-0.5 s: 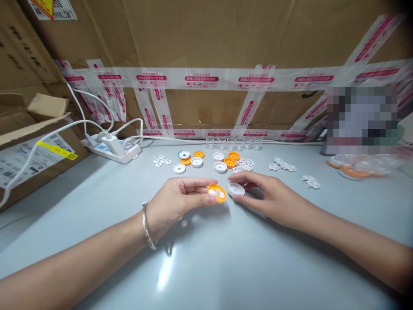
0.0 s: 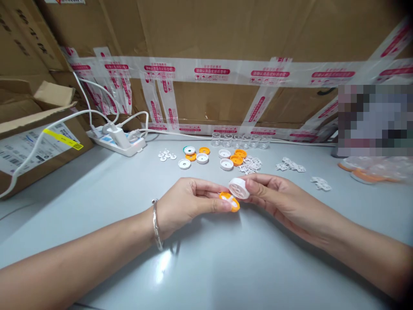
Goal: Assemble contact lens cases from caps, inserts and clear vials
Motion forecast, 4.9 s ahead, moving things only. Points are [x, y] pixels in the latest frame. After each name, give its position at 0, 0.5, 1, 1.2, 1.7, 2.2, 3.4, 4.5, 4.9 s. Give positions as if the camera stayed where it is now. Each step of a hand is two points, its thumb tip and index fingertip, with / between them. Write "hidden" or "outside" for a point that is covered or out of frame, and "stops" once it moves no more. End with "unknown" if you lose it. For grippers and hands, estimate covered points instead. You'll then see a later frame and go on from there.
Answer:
orange cap with small white gears: [229, 201] [231, 202] [234, 201] [234, 199] [239, 189] [242, 189] [242, 200] hidden hidden
white round cap housing: [239, 188] [235, 193] [236, 192] [236, 190] [242, 181] [244, 180] [246, 192] [240, 203] [241, 205]
left hand: [235, 205]/[236, 195] [240, 207]/[239, 196] [239, 206]/[240, 194] [239, 202]/[238, 191] [242, 192]/[236, 176] [242, 190]/[235, 181] [242, 198]/[236, 187] [233, 206]/[236, 201] [214, 176]/[217, 171]
right hand: [241, 184]/[230, 184] [237, 192]/[231, 190] [236, 193]/[231, 190] [238, 192]/[234, 190] [245, 182]/[236, 181] [248, 180]/[245, 184] [251, 205]/[239, 185] [242, 211]/[229, 201] [243, 214]/[237, 196]

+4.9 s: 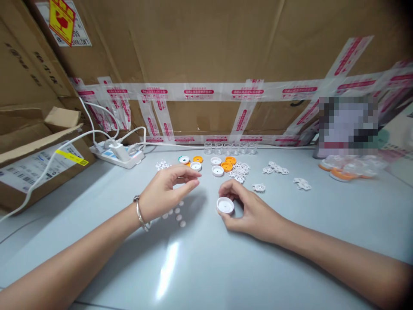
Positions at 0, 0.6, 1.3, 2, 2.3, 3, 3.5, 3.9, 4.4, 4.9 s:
white round cap housing: [225, 206] [217, 203] [215, 203] stops
white lens holder stem insert: hidden hidden [260, 185] [260, 185] [260, 186] [225, 197] [221, 193] [199, 166] [200, 170] [224, 201]
white lattice lens basket: hidden hidden hidden hidden hidden hidden hidden [269, 168] [265, 164] [229, 190]
left hand: [200, 182]/[203, 178] [214, 208]/[219, 212] [212, 209]/[219, 201] [214, 210]/[221, 200] [215, 203]/[219, 189] [221, 205]/[225, 186] [218, 203]/[226, 191] [198, 175]/[200, 163] [199, 177]/[203, 165] [215, 211]/[237, 197]
right hand: [227, 214]/[221, 198] [220, 218]/[219, 190] [221, 216]/[221, 197] [249, 176]/[246, 174] [263, 191]/[261, 186] [229, 191]/[232, 202] [225, 187]/[226, 199] [276, 170]/[266, 165] [262, 164]/[262, 167] [228, 185]/[226, 189]

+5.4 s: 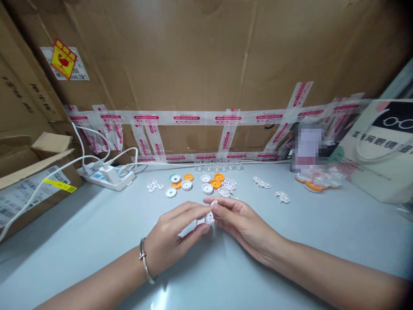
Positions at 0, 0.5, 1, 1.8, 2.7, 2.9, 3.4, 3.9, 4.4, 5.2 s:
white lens holder stem insert: [209, 218] [202, 208] [203, 213] [204, 217] [205, 213] [204, 209] [191, 196] [196, 200] [193, 198] [206, 216]
white lattice lens basket: [214, 205] [212, 204] [208, 212] [206, 216] [205, 208] [203, 204] [192, 194] [196, 199] [194, 198] [205, 216]
white lattice lens basket: hidden hidden hidden hidden hidden hidden hidden [229, 184] [230, 187] [210, 204]
left hand: [204, 227]/[217, 212] [201, 218]/[208, 199] [207, 225]/[209, 204] [206, 222]/[211, 208] [203, 211]/[205, 205] [202, 208]/[202, 201] [195, 201]/[193, 194] [197, 205]/[198, 198] [196, 202]/[196, 196] [206, 224]/[211, 210]
right hand: [213, 206]/[205, 200] [215, 200]/[210, 197] [210, 209]/[201, 201] [207, 214]/[200, 219] [207, 211]/[200, 208] [207, 211]/[201, 203] [218, 183]/[217, 182] [230, 183]/[229, 183] [227, 179]/[232, 181] [212, 200]/[214, 202]

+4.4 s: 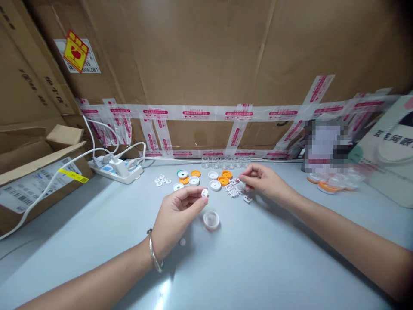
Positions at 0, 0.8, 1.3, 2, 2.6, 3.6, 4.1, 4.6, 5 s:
white lens holder stem insert: [205, 194] [218, 211] [210, 200] [215, 210] [213, 211] [217, 212] [220, 211] [222, 208] [220, 204]
white lattice lens basket: [205, 193] [218, 212] [210, 199] hidden hidden hidden hidden hidden hidden
white lattice lens basket: [241, 184] [223, 200] [222, 200] [216, 208] [214, 208] [219, 211] [221, 208] [222, 206] [221, 201]
left hand: [208, 197]/[208, 191] [218, 219]/[223, 206] [212, 210]/[214, 195] [213, 216]/[221, 203] [214, 217]/[221, 202] [219, 227]/[223, 201] [218, 224]/[223, 207] [221, 227]/[223, 205] [217, 236]/[212, 214]
right hand: [238, 176]/[243, 179] [226, 196]/[227, 198] [225, 199]/[221, 191] [218, 211]/[219, 203] [219, 210]/[219, 202] [223, 209]/[222, 200] [219, 212]/[219, 203] [220, 209]/[223, 203] [220, 205]/[218, 197]

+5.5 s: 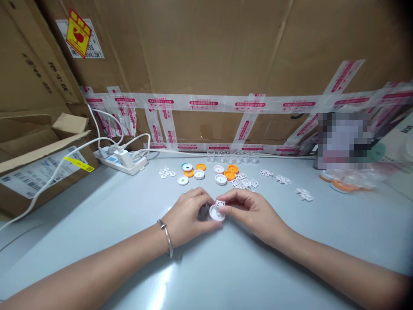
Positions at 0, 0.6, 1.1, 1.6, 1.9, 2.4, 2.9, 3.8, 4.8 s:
white round cap housing: [217, 214] [216, 214] [217, 211] [216, 211] [215, 211] [217, 212] [216, 212] [217, 212] [225, 214]
white lens holder stem insert: [220, 206] [218, 210] [219, 208] [216, 206] [216, 205] [217, 207] [218, 207] [218, 207] [227, 201]
clear plastic vial: [255, 159] [255, 159] [255, 159] [255, 159] [255, 159] [255, 159] [262, 152] [218, 205] [227, 198]
left hand: [222, 223]/[218, 211] [220, 222]/[218, 211] [223, 219]/[220, 209] [220, 218]/[221, 211] [217, 218]/[222, 209] [218, 221]/[222, 212] [218, 220]/[223, 209] [221, 222]/[219, 209] [232, 227]/[237, 213]
right hand: [219, 207]/[217, 203] [219, 213]/[216, 213] [220, 215]/[214, 203] [247, 169]/[243, 171] [243, 169]/[240, 172] [279, 153]/[278, 153] [257, 153]/[263, 147] [221, 212]/[213, 202] [233, 205]/[225, 191]

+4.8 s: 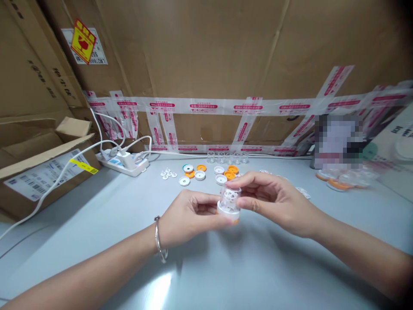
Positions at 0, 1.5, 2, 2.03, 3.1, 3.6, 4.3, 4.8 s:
orange cap with small white gears: [230, 220] [218, 202] [228, 220] [229, 222] [228, 207] [231, 214] [221, 213] [221, 216]
white round cap housing: [228, 211] [222, 199] [230, 213] [231, 216] [226, 200] [230, 206] [225, 208] [226, 214]
white lens holder stem insert: [229, 199] [229, 192] [236, 204] [236, 206] [227, 188] [230, 191] [229, 195] hidden
white lattice lens basket: [229, 197] [230, 191] [236, 203] [237, 204] [227, 186] [230, 189] [229, 194] hidden
clear plastic vial: [230, 195] [229, 190] [234, 202] [235, 204] [225, 184] [229, 187] [230, 192] [235, 204]
left hand: [235, 222]/[239, 210] [232, 209]/[231, 194] [233, 221]/[239, 212] [234, 223]/[240, 213] [224, 199]/[228, 191] [229, 217]/[230, 203] [234, 211]/[230, 200] [235, 224]/[234, 213]
right hand: [235, 202]/[228, 189] [231, 195]/[234, 183] [243, 204]/[248, 203] [244, 205]/[249, 205] [233, 207]/[225, 182] [240, 214]/[228, 206] [236, 218]/[234, 174] [227, 206]/[227, 207]

